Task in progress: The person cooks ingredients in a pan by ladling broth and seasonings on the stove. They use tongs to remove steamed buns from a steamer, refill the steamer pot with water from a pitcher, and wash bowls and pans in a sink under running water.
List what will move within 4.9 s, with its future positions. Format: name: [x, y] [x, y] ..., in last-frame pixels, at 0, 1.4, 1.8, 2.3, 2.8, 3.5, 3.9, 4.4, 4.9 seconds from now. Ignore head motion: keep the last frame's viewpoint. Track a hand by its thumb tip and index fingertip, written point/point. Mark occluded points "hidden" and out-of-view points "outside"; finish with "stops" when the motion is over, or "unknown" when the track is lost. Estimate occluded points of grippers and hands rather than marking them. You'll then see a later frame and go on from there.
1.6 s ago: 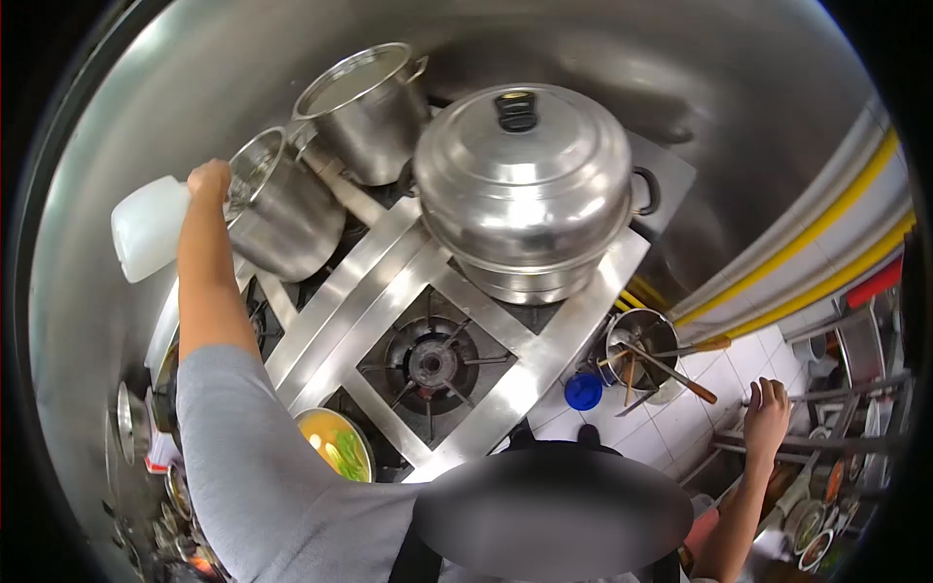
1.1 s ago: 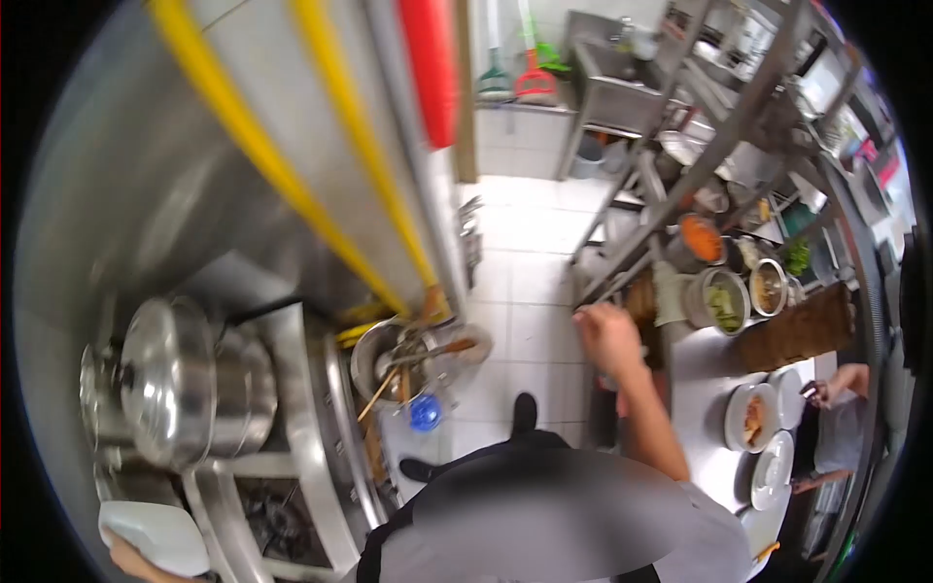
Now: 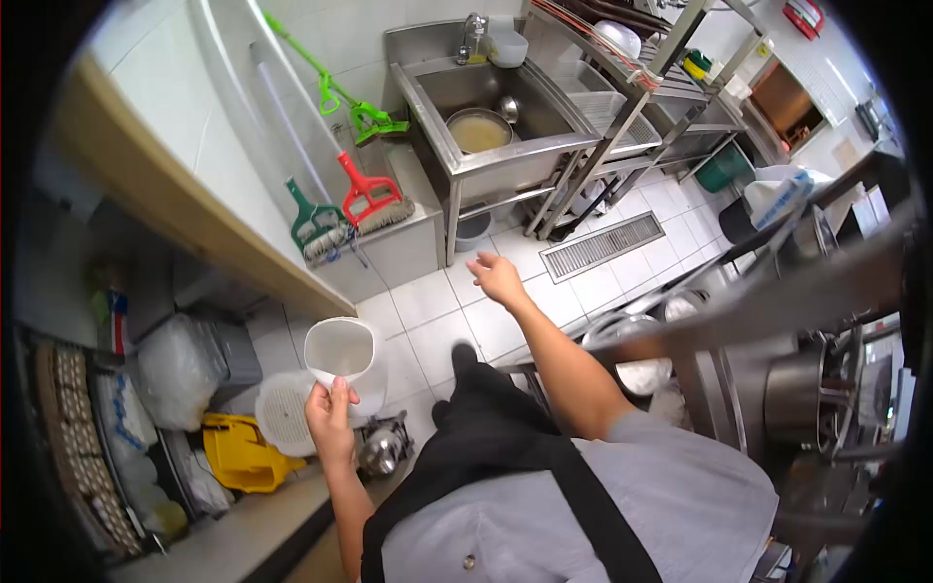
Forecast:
white plastic pitcher: [344, 364] [509, 124] [521, 104] stops
small steel bowl: [509, 109] [509, 109] [504, 109] [501, 117] [497, 125] [476, 144] [476, 132] [483, 134] [482, 144]
left hand: [339, 378]/[347, 384] [527, 135]/[523, 149] [470, 104]/[471, 106] [486, 96]/[488, 101] [479, 116]/[481, 120] [473, 124]/[472, 128] [468, 121]/[465, 126] [476, 112]/[477, 118] [481, 114]/[483, 118]
right hand: [468, 264]/[481, 254] [463, 71]/[453, 64] [507, 88]/[514, 86] [493, 96]/[495, 100] [494, 112]/[496, 115] [490, 117]/[497, 122] [497, 91]/[493, 95] [493, 93]/[498, 109] [470, 120]/[472, 124]

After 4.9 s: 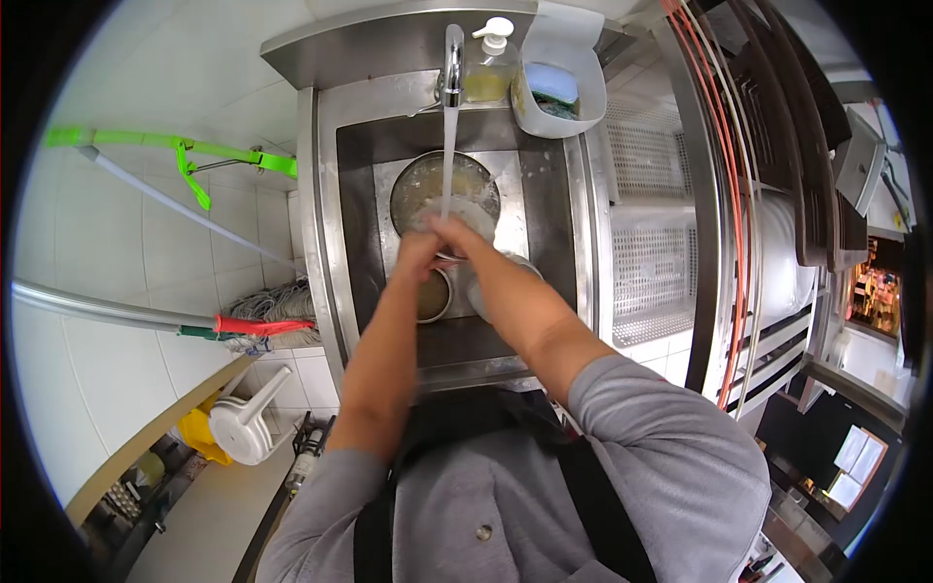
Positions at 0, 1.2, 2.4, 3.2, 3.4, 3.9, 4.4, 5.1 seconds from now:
small steel bowl: [458, 229] [455, 210] [450, 222] [441, 217] [428, 228] [430, 225] [443, 233] [461, 213]
left hand: [443, 240]/[447, 239] [423, 216]/[424, 211] [432, 235]/[436, 205] [404, 193]/[426, 204] [386, 211]/[408, 216] [411, 236]/[428, 229] [398, 240]/[416, 227] [445, 206]/[459, 178]
right hand: [434, 217]/[439, 216] [438, 239]/[439, 234] [431, 229]/[434, 237] [428, 176]/[435, 175] [413, 225]/[413, 203] [417, 215]/[441, 187] [453, 211]/[473, 189] [445, 261]/[450, 258]

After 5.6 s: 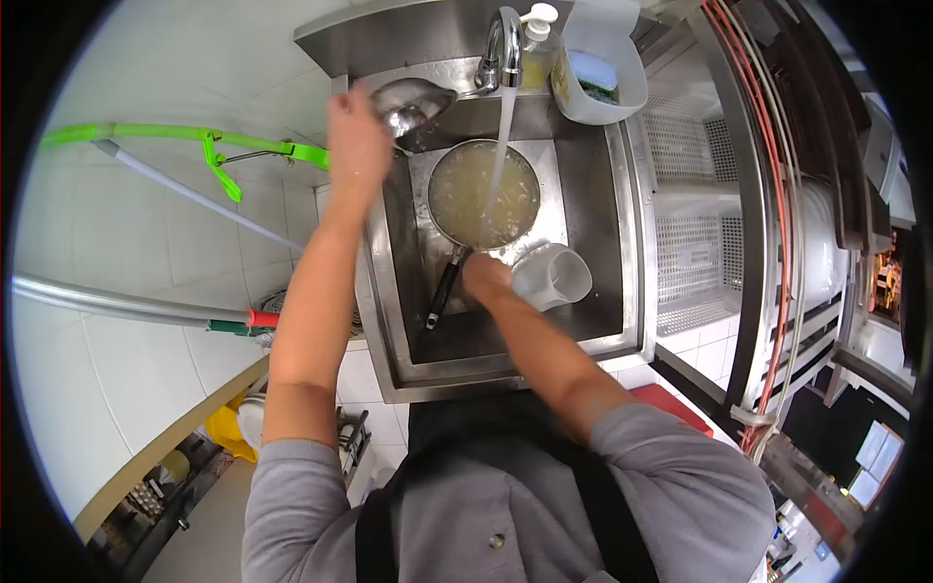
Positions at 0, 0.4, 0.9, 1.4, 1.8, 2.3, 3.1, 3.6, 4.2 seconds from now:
small steel bowl: [410, 111] [328, 132] stops
small steel bowl: [478, 273] [468, 231] [484, 237] [485, 220] [490, 215] [506, 212] [492, 210] [504, 211] [519, 214]
left hand: [371, 120]/[370, 81] [309, 159]/[306, 152] [298, 161]/[300, 174] [468, 242]/[453, 219] [483, 226]/[469, 201] [472, 195]/[474, 200] [440, 193]/[460, 193] [477, 230]/[474, 208] [505, 218]/[522, 187]
right hand: [474, 270]/[477, 269] [492, 241]/[490, 246] [506, 248]/[503, 257] [511, 211]/[509, 198] [465, 217]/[470, 213] [484, 227]/[488, 222] [504, 182]/[510, 186] [479, 200]/[487, 204] [524, 134]/[515, 137]

